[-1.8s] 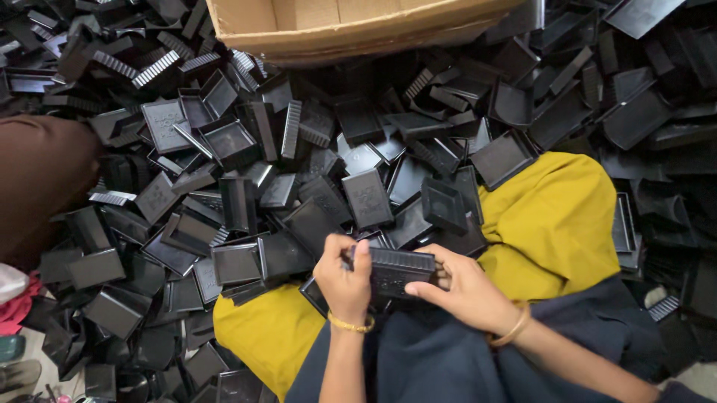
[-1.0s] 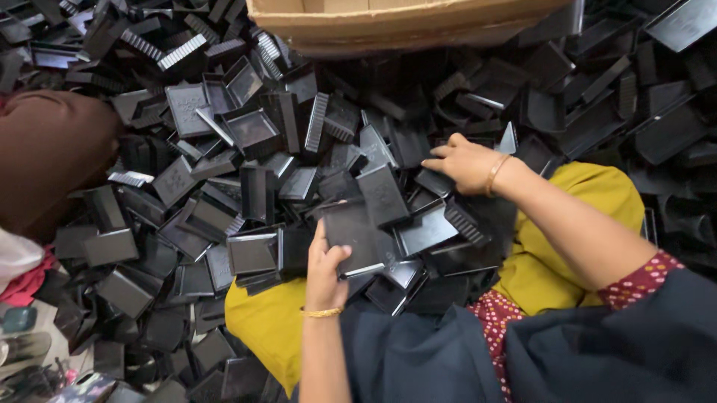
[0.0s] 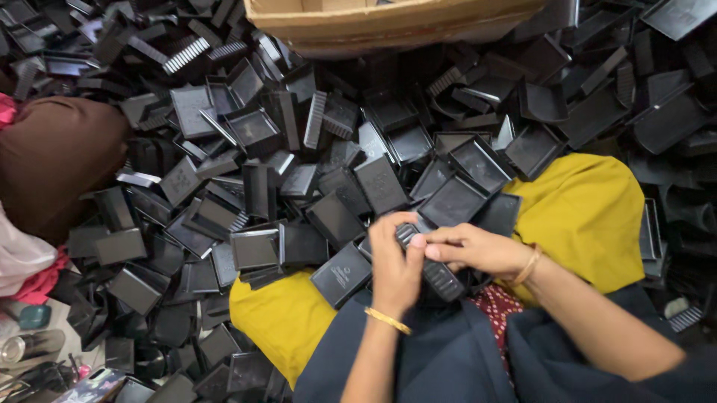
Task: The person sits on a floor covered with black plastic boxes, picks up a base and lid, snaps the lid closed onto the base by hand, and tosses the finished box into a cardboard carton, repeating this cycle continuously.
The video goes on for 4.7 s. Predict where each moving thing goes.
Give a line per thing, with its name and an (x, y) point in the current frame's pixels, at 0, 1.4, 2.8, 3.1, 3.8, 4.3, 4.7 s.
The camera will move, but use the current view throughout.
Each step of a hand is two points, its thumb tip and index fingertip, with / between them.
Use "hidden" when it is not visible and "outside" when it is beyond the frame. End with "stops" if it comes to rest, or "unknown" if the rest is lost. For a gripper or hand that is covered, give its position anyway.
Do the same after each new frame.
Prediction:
black plastic box base: hidden (387, 237) (368, 214) hidden hidden hidden hidden
black plastic box lid: hidden (395, 218) (370, 208) hidden hidden hidden hidden
black plastic box base: hidden hidden hidden (346, 207) (367, 231) (372, 226) (395, 229)
black plastic box lid: hidden hidden hidden hidden (380, 215) (379, 221) (398, 232)
left hand: (416, 235)/(407, 222) (356, 209)/(372, 191) (332, 213)/(341, 209) (370, 203)/(356, 201) (331, 214)/(345, 186) (336, 209)/(354, 179) (358, 188)/(354, 209)
right hand: (426, 256)/(410, 245) (402, 246)/(395, 199) (395, 216)/(411, 204) (424, 209)/(382, 167) (390, 247)/(395, 205) (400, 259)/(393, 218) (401, 239)/(416, 224)

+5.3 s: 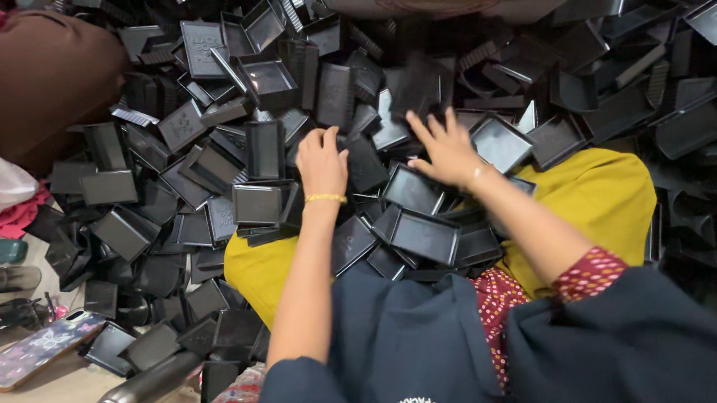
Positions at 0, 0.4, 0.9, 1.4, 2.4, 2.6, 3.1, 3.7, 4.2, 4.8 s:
black plastic box base: hidden (304, 150) (356, 180) (400, 192) (398, 202) outside hidden hidden hidden hidden
black plastic box lid: hidden hidden (454, 168) (417, 187) (400, 203) outside hidden hidden hidden hidden
black plastic box base: hidden hidden hidden hidden hidden (359, 150) (362, 159) (394, 202) (372, 119) hidden
black plastic box lid: hidden (400, 118) (400, 118) (400, 118) (400, 118) (400, 118) (407, 112) (396, 204) (373, 118) hidden
black plastic box base: hidden hidden hidden hidden hidden hidden hidden hidden (289, 185) (365, 187)
left hand: (344, 150)/(334, 132) (292, 175)/(274, 149) (350, 202)/(346, 183) (398, 207)/(382, 162) (353, 168)/(369, 178) (364, 151)/(350, 139) (369, 162)/(347, 127) (357, 163)/(374, 167) (303, 183)/(289, 173) (335, 171)/(343, 157)
right hand: (414, 162)/(415, 114) (462, 156)/(460, 134) (454, 177)/(455, 162) (433, 203)/(436, 156) (410, 215)/(419, 195) (443, 49)/(447, 38) (400, 146)/(417, 102) (413, 210)/(400, 194) (409, 117)/(425, 108) (433, 199)/(433, 150)

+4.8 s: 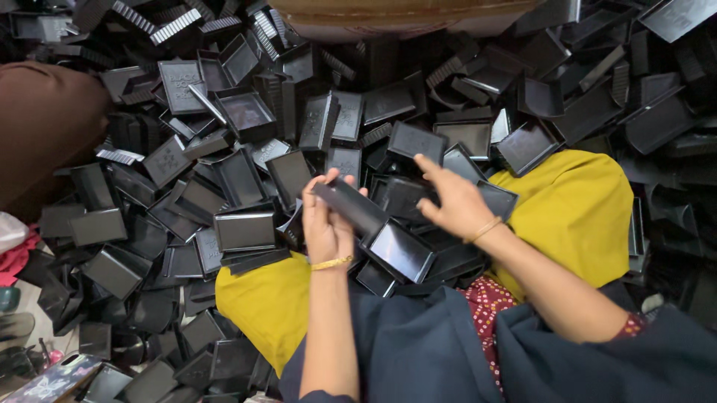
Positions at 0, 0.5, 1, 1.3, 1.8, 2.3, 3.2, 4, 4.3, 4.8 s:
black plastic box base: (350, 206) (376, 213) (388, 210) (394, 213) (386, 224) hidden hidden hidden hidden hidden
black plastic box lid: (406, 198) (388, 208) (399, 206) (401, 209) (389, 226) hidden hidden hidden hidden hidden
black plastic box base: hidden (295, 224) (295, 224) (295, 224) (295, 224) (287, 210) (387, 208) (409, 30) hidden hidden
black plastic box lid: hidden (324, 207) (324, 207) (324, 207) (324, 207) (328, 208) (396, 204) (409, 30) hidden hidden
black plastic box base: hidden hidden hidden hidden hidden hidden (310, 215) (310, 215) (324, 215) (404, 215)
black plastic box lid: hidden hidden hidden hidden hidden hidden hidden (394, 205) (394, 205) (434, 206)
left hand: (318, 193)/(325, 178) (342, 186)/(363, 166) (357, 185)/(369, 164) (364, 186)/(380, 165) (357, 185)/(350, 199) (279, 220)/(275, 202) (354, 184)/(368, 159) (340, 203)/(331, 205) (329, 202)/(317, 202) (379, 213)/(376, 185)
right hand: (419, 210)/(415, 162) (402, 237)/(400, 187) (404, 239)/(407, 188) (407, 241)/(407, 191) (396, 237)/(409, 219) (342, 202)/(345, 166) (399, 239)/(400, 184) (437, 79)/(426, 84) (418, 205)/(411, 197) (437, 224)/(440, 206)

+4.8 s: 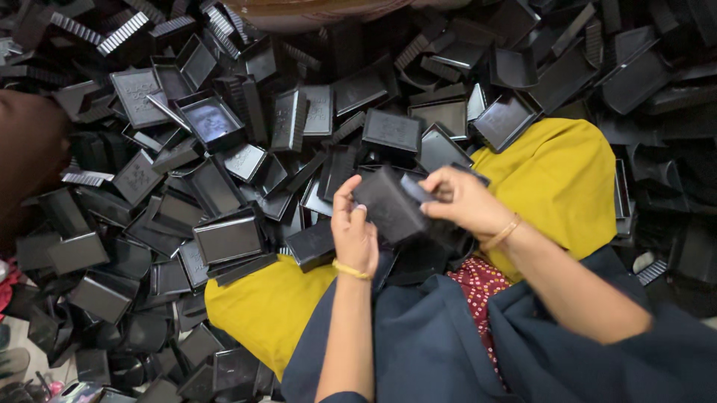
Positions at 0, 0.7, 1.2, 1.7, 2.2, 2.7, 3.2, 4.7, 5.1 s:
black plastic box base: (387, 205) (375, 216) (373, 221) hidden hidden hidden hidden hidden hidden
black plastic box lid: (419, 190) (401, 205) (375, 224) hidden hidden hidden hidden hidden hidden
black plastic box base: hidden hidden hidden (346, 164) (354, 179) (374, 212) (377, 203) hidden hidden
black plastic box lid: hidden hidden hidden hidden (417, 128) (394, 194) (384, 201) hidden hidden
black plastic box base: hidden hidden hidden hidden hidden hidden hidden (298, 183) (325, 192)
left hand: (364, 204)/(357, 176) (349, 189)/(365, 163) (325, 191)/(342, 201) (355, 165)/(332, 151) (338, 183)/(324, 157) (343, 177)/(368, 156) (345, 180)/(365, 158) (289, 187)/(277, 150) (272, 178)/(305, 150)
right hand: (424, 208)/(425, 190) (396, 223)/(405, 173) (391, 241)/(387, 215) unknown

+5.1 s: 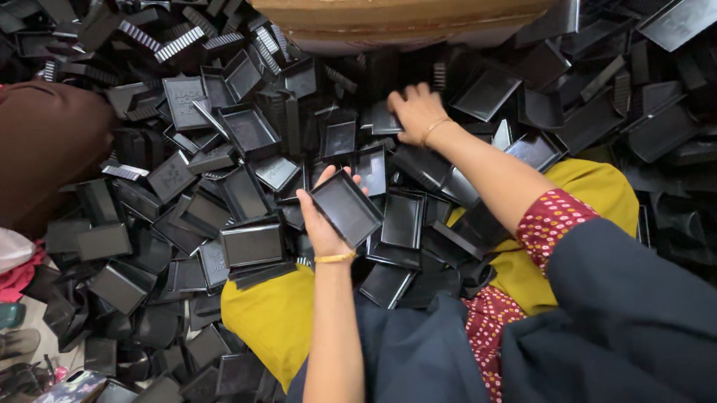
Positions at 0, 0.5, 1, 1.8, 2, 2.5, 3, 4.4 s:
black plastic box base: (346, 208) (379, 206) (379, 202) hidden hidden hidden hidden hidden
black plastic box lid: (387, 119) (393, 205) (386, 202) hidden hidden hidden hidden hidden
black plastic box base: hidden hidden hidden (393, 185) (403, 215) (408, 216) (407, 219) hidden
black plastic box lid: hidden hidden hidden (454, 190) (452, 188) (431, 201) (415, 218) hidden
left hand: (298, 189)/(331, 166) (350, 183)/(372, 165) (338, 178)/(353, 187) (363, 182)/(367, 159) (369, 183)/(393, 174) (383, 177)/(410, 172) (381, 186)/(404, 179) (246, 202)/(268, 177)
right hand: (397, 133)/(388, 100) (389, 225)/(388, 184) (393, 202)/(409, 187) (463, 175)/(463, 165) (460, 169)/(464, 159) (435, 211)/(435, 174) (417, 228)/(415, 199) (359, 220)/(344, 203)

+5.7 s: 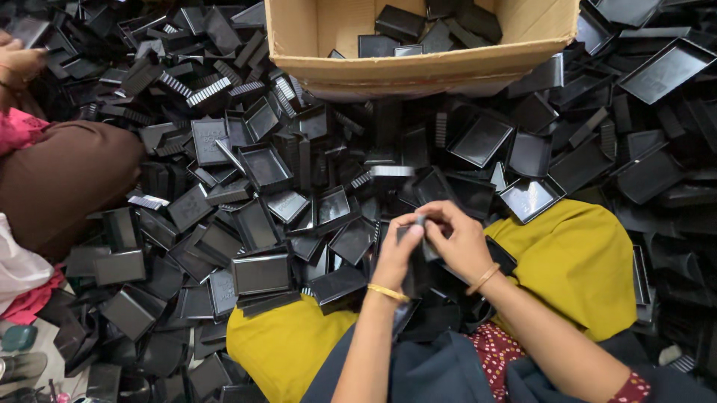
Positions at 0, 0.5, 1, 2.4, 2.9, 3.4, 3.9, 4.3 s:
black plastic box base: (412, 244) (397, 240) (401, 253) hidden hidden hidden hidden hidden
black plastic box lid: (428, 237) (410, 223) (407, 251) hidden hidden hidden hidden hidden
black plastic box base: hidden hidden hidden (310, 281) (340, 272) (360, 259) (369, 245) (360, 260)
black plastic box lid: hidden hidden hidden hidden hidden (366, 225) (375, 241) (362, 262)
left hand: (411, 225)/(416, 215) (383, 219)/(392, 203) (373, 223)/(388, 219) (266, 275)/(291, 250) (299, 257)/(321, 241) (320, 234)/(340, 218) (332, 227)/(356, 211) (316, 232)/(332, 242)
right hand: (430, 222)/(426, 210) (409, 248)/(402, 204) (413, 264)/(401, 239) (350, 170)/(350, 166) (334, 146)/(325, 135) (386, 220)/(384, 195) (384, 268)/(385, 232) (377, 276)/(383, 251)

